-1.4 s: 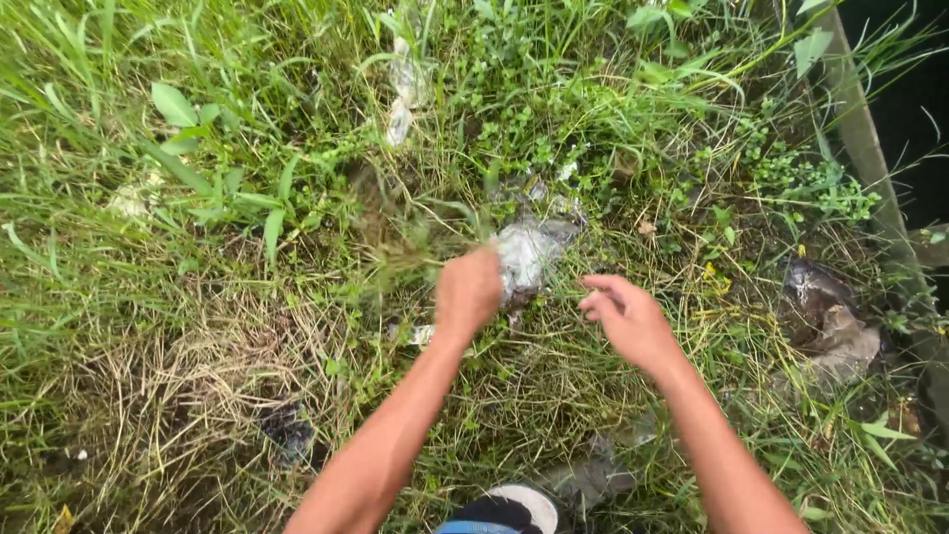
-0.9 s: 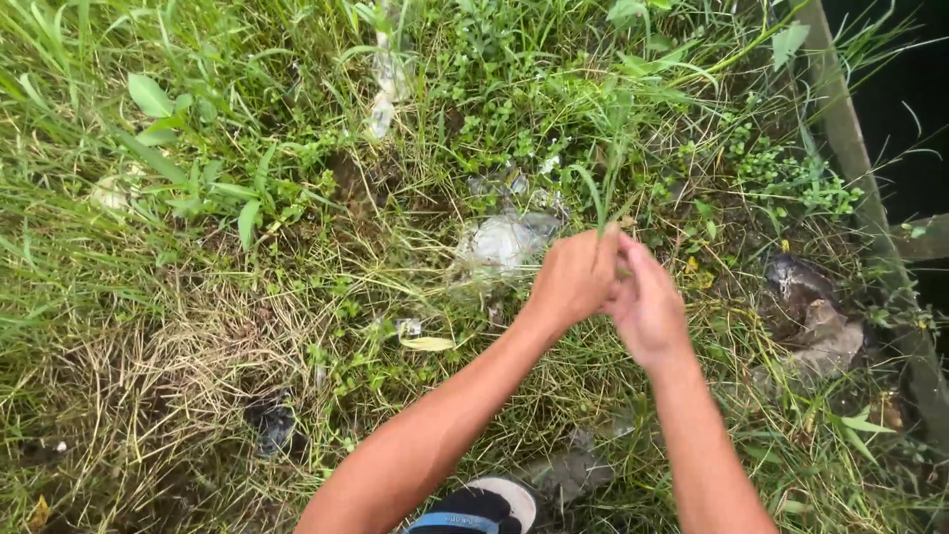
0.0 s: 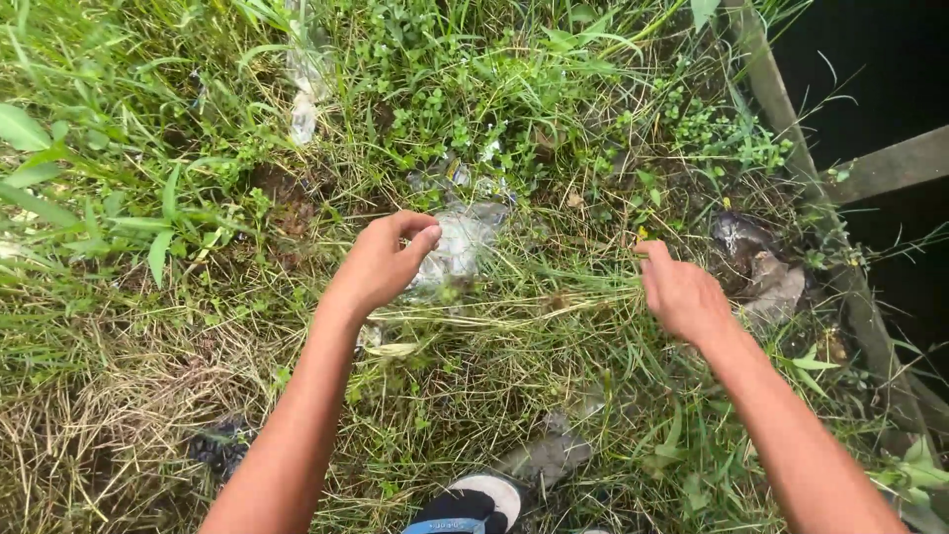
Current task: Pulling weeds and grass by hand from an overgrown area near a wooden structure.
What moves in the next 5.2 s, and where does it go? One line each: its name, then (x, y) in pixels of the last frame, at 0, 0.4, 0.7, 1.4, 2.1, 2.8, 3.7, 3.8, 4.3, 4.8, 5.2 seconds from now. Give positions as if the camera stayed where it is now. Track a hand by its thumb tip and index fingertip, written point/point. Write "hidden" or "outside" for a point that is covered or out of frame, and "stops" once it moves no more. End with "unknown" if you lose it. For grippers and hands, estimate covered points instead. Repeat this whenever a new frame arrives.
bunch of long grass: (556, 292) (651, 296) (627, 296) (616, 285) hidden hidden hidden hidden hidden hidden hidden
small tuft of grass: hidden hidden hidden hidden (284, 270) (548, 257) hidden hidden hidden hidden hidden
tuft of thin green grass: hidden hidden hidden hidden hidden hidden hidden (291, 276) (289, 309) (487, 262) (500, 261)
left hand: (435, 234)/(442, 226) (470, 274)/(473, 273) (441, 263)/(449, 252) (458, 304)/(467, 286) (315, 272)/(301, 302) (549, 257)/(547, 264) (300, 306)/(278, 278) (328, 303)/(303, 263) (358, 297)/(370, 308) (490, 239)/(496, 254) (402, 270)/(382, 239)
right hand: (650, 267)/(635, 257) (732, 266)/(752, 237) (533, 309)/(513, 274) (711, 242)/(730, 231) (455, 280)/(443, 264) (561, 241)/(537, 232) (431, 285)/(415, 263) (420, 293)/(404, 267) (478, 282)/(469, 261) (472, 245)/(434, 239) (549, 236)/(546, 228)

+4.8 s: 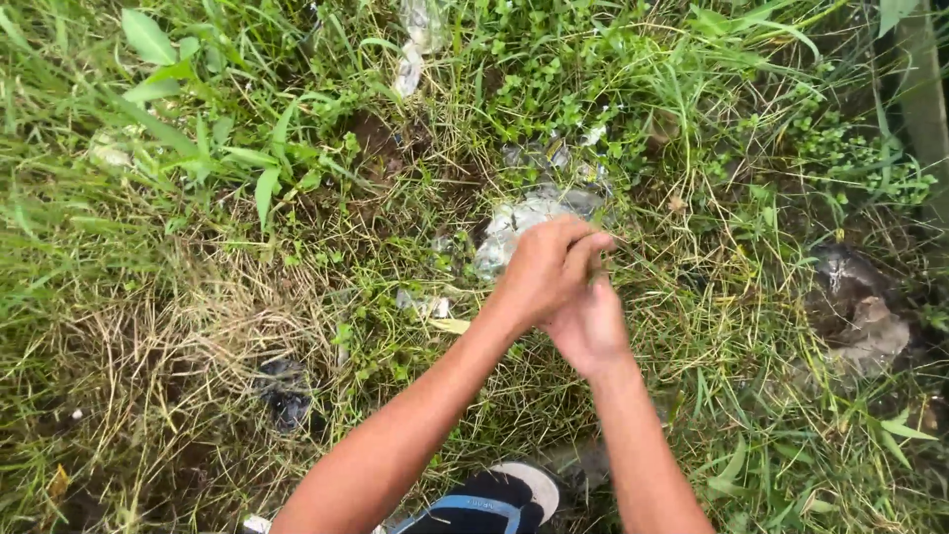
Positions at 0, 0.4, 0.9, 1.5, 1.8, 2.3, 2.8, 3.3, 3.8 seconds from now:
weed clump with roots: hidden hidden hidden hidden hidden (418, 213) (415, 204) (577, 304) hidden
left hand: (606, 240)/(604, 256) (508, 256)/(487, 218) (509, 315)/(508, 294) (592, 297)/(592, 309) (476, 201)/(479, 174) (482, 259)/(470, 277) (418, 217)/(408, 232) (568, 348)/(523, 324) (419, 179)/(408, 192)
right hand: (584, 242)/(539, 227) (668, 248)/(662, 237) (636, 283)/(645, 258) (651, 278)/(645, 255) (642, 288)/(636, 267) (611, 297)/(604, 277) (611, 301)/(602, 278) (638, 286)/(630, 266) (616, 304)/(608, 284)

